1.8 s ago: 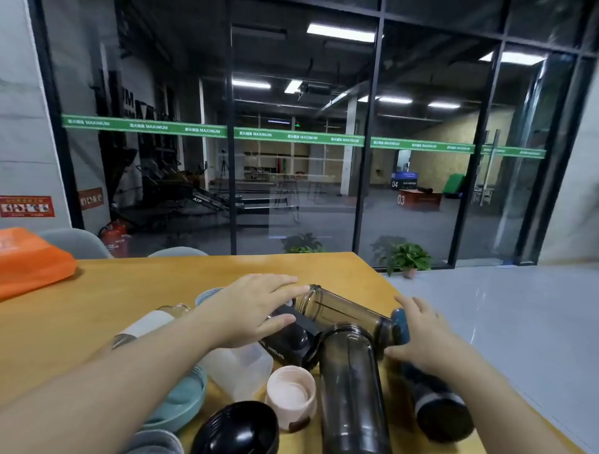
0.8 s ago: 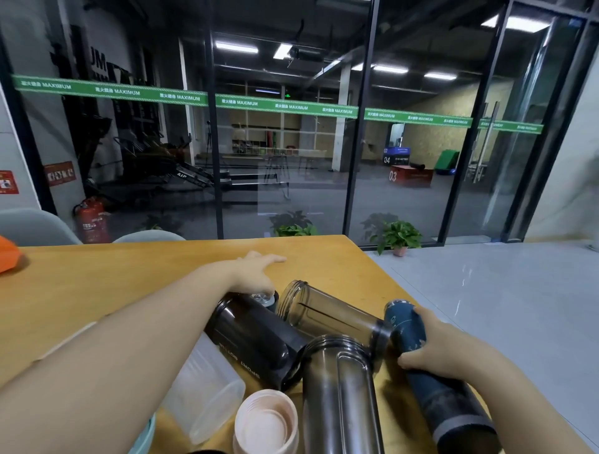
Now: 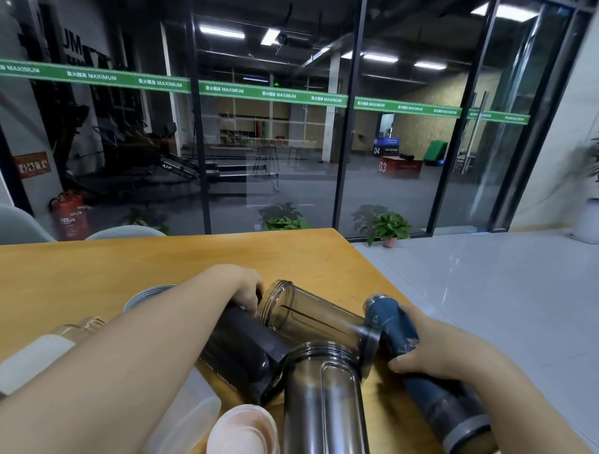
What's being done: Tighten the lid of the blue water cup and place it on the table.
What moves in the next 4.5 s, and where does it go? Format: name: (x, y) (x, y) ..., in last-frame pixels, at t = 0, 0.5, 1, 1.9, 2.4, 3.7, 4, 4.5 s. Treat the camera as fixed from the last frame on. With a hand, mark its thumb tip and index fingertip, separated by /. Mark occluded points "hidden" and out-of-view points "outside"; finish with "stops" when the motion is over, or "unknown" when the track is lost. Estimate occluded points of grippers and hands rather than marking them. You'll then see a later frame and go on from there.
blue thermos body: (421, 373) (417, 331) (334, 262) (214, 277) (216, 286) (202, 300) (201, 295) (208, 294)
blue thermos lid: (255, 301) (262, 251) (211, 232) (70, 273) (111, 293) (111, 308) (131, 296) (126, 302)
left hand: (256, 314)/(264, 293) (268, 265)/(270, 239) (216, 203)/(225, 214) (77, 262)/(112, 271) (110, 304)/(150, 273) (130, 281)/(138, 264) (108, 308)/(157, 277) (124, 346)/(143, 253)
right hand: (388, 365)/(397, 299) (392, 334)/(399, 264) (321, 287)/(324, 205) (251, 316)/(216, 225) (255, 313)/(214, 252) (237, 326)/(196, 269) (239, 316)/(198, 264) (244, 316)/(201, 265)

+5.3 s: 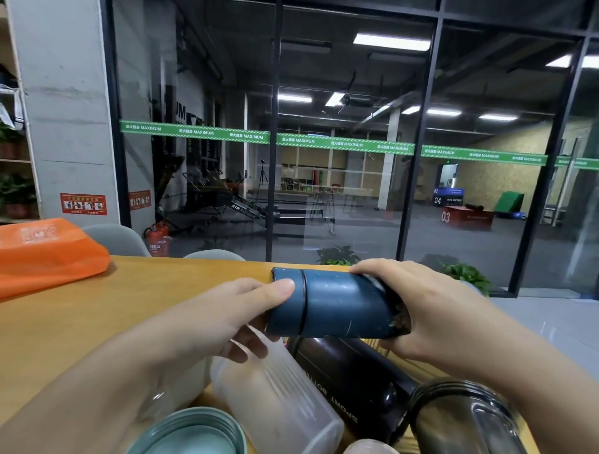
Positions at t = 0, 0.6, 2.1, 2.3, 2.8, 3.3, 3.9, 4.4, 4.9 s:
blue thermos body: (351, 305) (352, 306) hidden hidden (265, 218) (294, 257) (304, 266) (304, 270) (324, 297)
blue thermos lid: (286, 302) (290, 301) (312, 258) (324, 228) (329, 179) (341, 206) (346, 217) stops
left hand: (292, 293)/(290, 314) (302, 334)/(298, 255) (278, 325)/(278, 272) (267, 336)/(282, 313) (250, 327)/(276, 323) (251, 327)/(276, 322) (256, 324)/(279, 319) (254, 326)/(277, 318) (274, 345)/(293, 330)
right hand: (371, 329)/(337, 272) (376, 333)/(341, 274) (391, 320)/(367, 236) (389, 309)/(375, 224) (334, 261)/(347, 209) (321, 272)/(345, 246) (326, 282)/(350, 257) (324, 283)/(353, 259) (336, 277)/(378, 245)

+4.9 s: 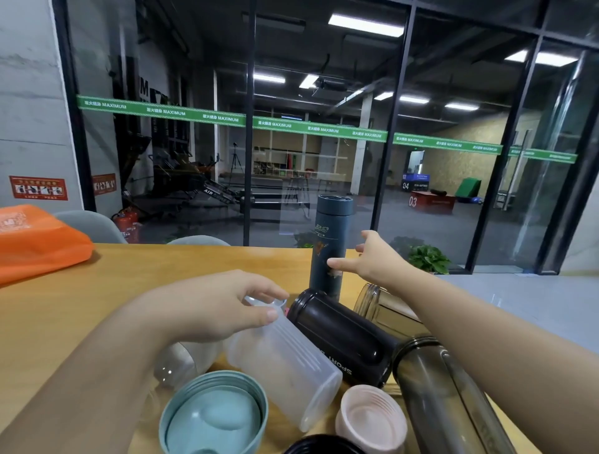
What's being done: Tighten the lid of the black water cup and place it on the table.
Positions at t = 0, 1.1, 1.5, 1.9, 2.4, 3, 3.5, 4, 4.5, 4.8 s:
black sport bottle body: (341, 337) (341, 337) (337, 334) (335, 320) (339, 281) (368, 243) (381, 261) (376, 265) (368, 282) (371, 285)
black sport bottle lid: (323, 446) (323, 446) outside outside (358, 445) (357, 326) (280, 259) (272, 257) (283, 258) (291, 265)
left hand: (286, 315)/(301, 302) (344, 443)/(373, 412) (338, 436)/(362, 424) (343, 426)/(357, 424) (365, 376)/(382, 381) (317, 307)/(321, 301) (281, 295)/(294, 282) (286, 246)/(291, 248) (311, 253)/(302, 248) (317, 262)/(303, 251)
right hand: (328, 258)/(362, 229) (331, 364)/(351, 317) (333, 354)/(354, 328) (331, 340)/(351, 313) (337, 304)/(350, 266) (369, 271)/(386, 229) (378, 290)/(399, 241) (377, 314)/(397, 245) (382, 330)/(383, 251) (382, 332)/(380, 256)

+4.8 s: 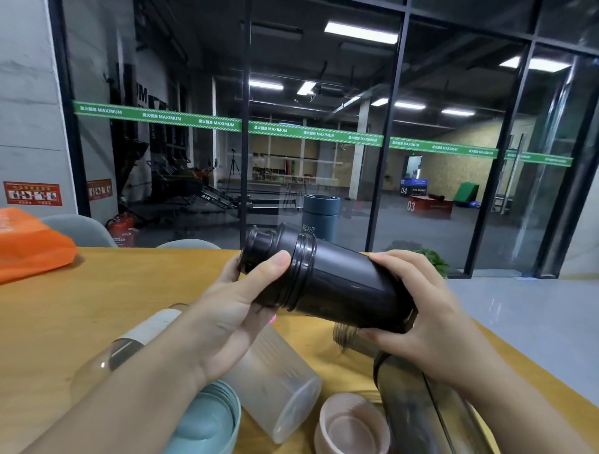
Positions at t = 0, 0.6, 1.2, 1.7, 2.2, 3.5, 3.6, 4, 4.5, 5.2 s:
black sport bottle body: (348, 284) (356, 285) (347, 297) (342, 278) (348, 289) (341, 292) (337, 290) (331, 279) (332, 288) (333, 272)
black sport bottle lid: (270, 264) (275, 269) (267, 267) (255, 265) (261, 269) (262, 266) (258, 265) (248, 266) (250, 269) (249, 263)
left hand: (292, 259)/(282, 250) (308, 276)/(291, 260) (292, 272)/(288, 257) (271, 253)/(288, 257) (284, 269)/(290, 262) (273, 260)/(288, 256) (271, 260)/(283, 257) (263, 253)/(279, 255) (269, 260)/(282, 263) (268, 254)/(284, 257)
right hand: (364, 335)/(362, 254) (365, 342)/(374, 255) (375, 289)/(381, 267) (373, 335)/(381, 251) (406, 293)/(386, 302) (408, 291)/(387, 320) (403, 296)/(372, 284) (363, 343)/(382, 252) (377, 338)/(376, 270) (398, 294)/(379, 253)

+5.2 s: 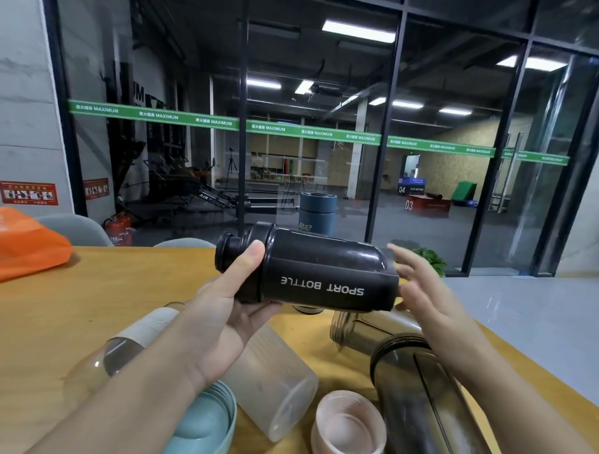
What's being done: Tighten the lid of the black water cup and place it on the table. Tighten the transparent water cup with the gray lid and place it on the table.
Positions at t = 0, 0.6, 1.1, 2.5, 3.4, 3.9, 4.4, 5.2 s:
black sport bottle body: (329, 270) (336, 283) (340, 281) (326, 252) (381, 272) (369, 276) (370, 276) (401, 298)
black sport bottle lid: (244, 260) (251, 259) (254, 251) (281, 212) (385, 229) (376, 240) (374, 241) (385, 246)
left hand: (264, 251)/(280, 254) (270, 257)/(287, 256) (277, 257)/(277, 241) (293, 266)/(237, 181) (291, 335)/(298, 325) (291, 344)/(297, 335) (291, 341)/(297, 334) (285, 348)/(299, 328)
right hand: (394, 291)/(375, 250) (364, 351)/(368, 251) (382, 328)/(370, 256) (315, 290)/(311, 203) (360, 275)/(398, 255) (351, 289)/(373, 269) (363, 278)/(385, 274) (382, 342)/(384, 314)

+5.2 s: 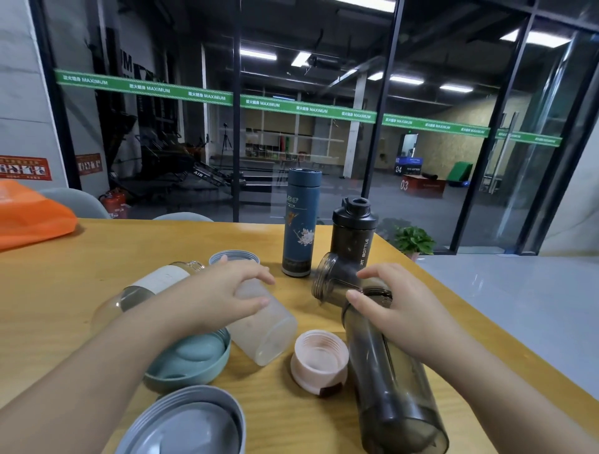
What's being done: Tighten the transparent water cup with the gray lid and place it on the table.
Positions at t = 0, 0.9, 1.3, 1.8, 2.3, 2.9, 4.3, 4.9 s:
smoky transparent shaker cup: (391, 374) (391, 374) (393, 365) (406, 368) (394, 325) (333, 260) (301, 287) (298, 286)
gray lid with pink cap: (184, 429) (184, 429) (203, 422) (301, 298) (283, 241) (229, 242) (245, 250) (242, 246)
left hand: (270, 295)/(282, 281) (215, 387)/(263, 403) (248, 394)/(265, 412) (277, 276)/(281, 282) (269, 259)/(283, 255) (190, 226)/(233, 230) (267, 279)/(244, 212) (262, 281)/(240, 207)
right hand: (347, 289)/(353, 269) (356, 331)/(351, 287) (353, 346)/(392, 276) (381, 343)/(405, 354) (368, 323)/(384, 280) (312, 263)/(337, 212) (293, 338)/(301, 249) (292, 342)/(296, 254)

